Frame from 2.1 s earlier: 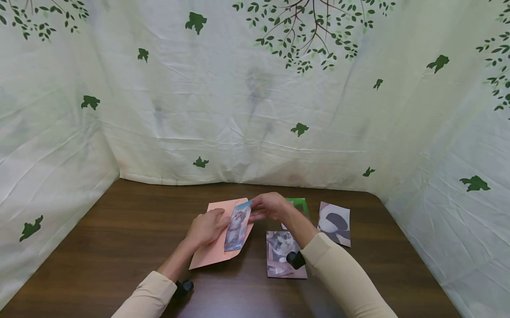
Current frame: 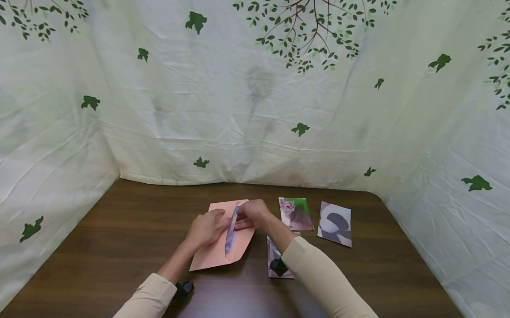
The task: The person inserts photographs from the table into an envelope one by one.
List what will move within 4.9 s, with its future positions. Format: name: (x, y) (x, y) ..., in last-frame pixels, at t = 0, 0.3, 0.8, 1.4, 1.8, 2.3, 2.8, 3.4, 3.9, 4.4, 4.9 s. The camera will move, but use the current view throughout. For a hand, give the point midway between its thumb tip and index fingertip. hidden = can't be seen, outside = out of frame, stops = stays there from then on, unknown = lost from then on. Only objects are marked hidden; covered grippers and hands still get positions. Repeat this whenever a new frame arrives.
right hand: (228, 213) (227, 213) (227, 212) (233, 209) (249, 203) (278, 197) (308, 197) (338, 204) (349, 212) stops

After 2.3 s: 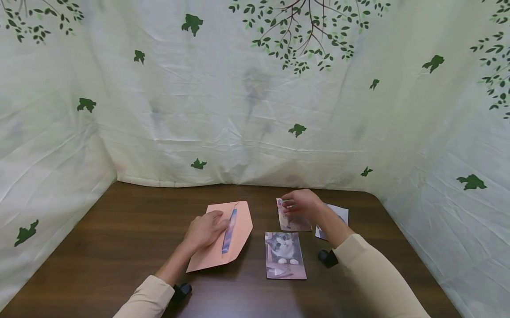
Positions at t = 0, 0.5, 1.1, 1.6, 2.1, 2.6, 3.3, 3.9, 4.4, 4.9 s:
right hand: (275, 198) (305, 197) (335, 205) (346, 212) (348, 211) (345, 211) (342, 211) (340, 210) (341, 208) (342, 204)

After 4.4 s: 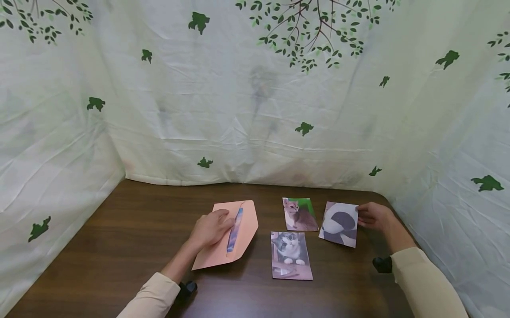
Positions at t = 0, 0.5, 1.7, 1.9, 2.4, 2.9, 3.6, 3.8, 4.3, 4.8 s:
black and white panda photo: (339, 224) (341, 220) (319, 212) (313, 213) (298, 213) (283, 212) (265, 219) (260, 223) (252, 227) (250, 227)
right hand: (349, 209) (350, 205) (326, 194) (320, 193) (305, 195) (291, 195) (274, 201) (269, 204) (263, 208) (260, 207)

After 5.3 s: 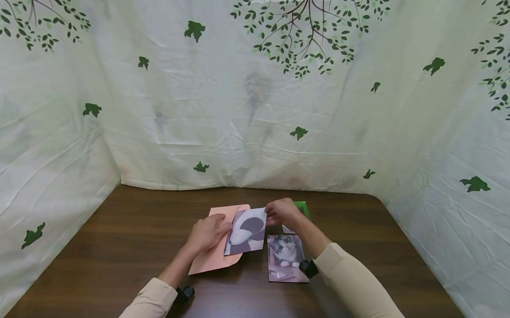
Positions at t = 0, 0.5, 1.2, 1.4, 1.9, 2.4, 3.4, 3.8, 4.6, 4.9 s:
black and white panda photo: (245, 231) (243, 232) (237, 233) (236, 235) (234, 235) stops
right hand: (257, 210) (253, 211) (243, 214) (240, 215) (236, 216) (234, 216) stops

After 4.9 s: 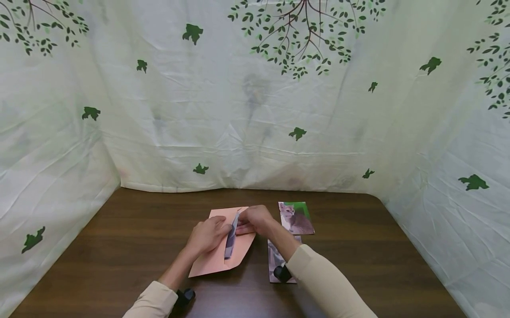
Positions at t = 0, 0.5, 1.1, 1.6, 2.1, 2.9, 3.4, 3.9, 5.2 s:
gray and white cat photo: (277, 259) (277, 259) (277, 259) (277, 259) (277, 259) (277, 259) (289, 259) (290, 258) (290, 255)
right hand: (231, 218) (245, 210) (272, 210) (290, 220) (296, 228) (293, 234) (292, 237) (292, 235) (294, 233)

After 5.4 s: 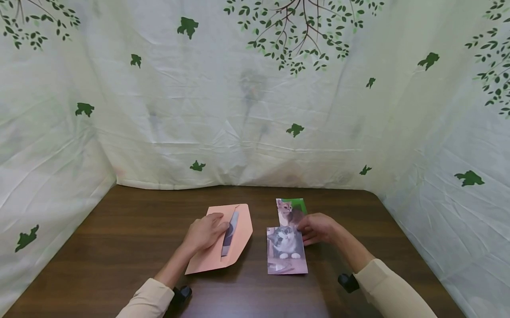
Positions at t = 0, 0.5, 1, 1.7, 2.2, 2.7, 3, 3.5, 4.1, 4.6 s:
gray and white cat photo: (287, 250) (286, 240) (275, 227) (256, 226) (245, 230) (240, 231) (237, 231) (233, 232) stops
right hand: (290, 227) (289, 218) (281, 206) (264, 207) (254, 212) (246, 212) (239, 212) (233, 213) (232, 217) (229, 216)

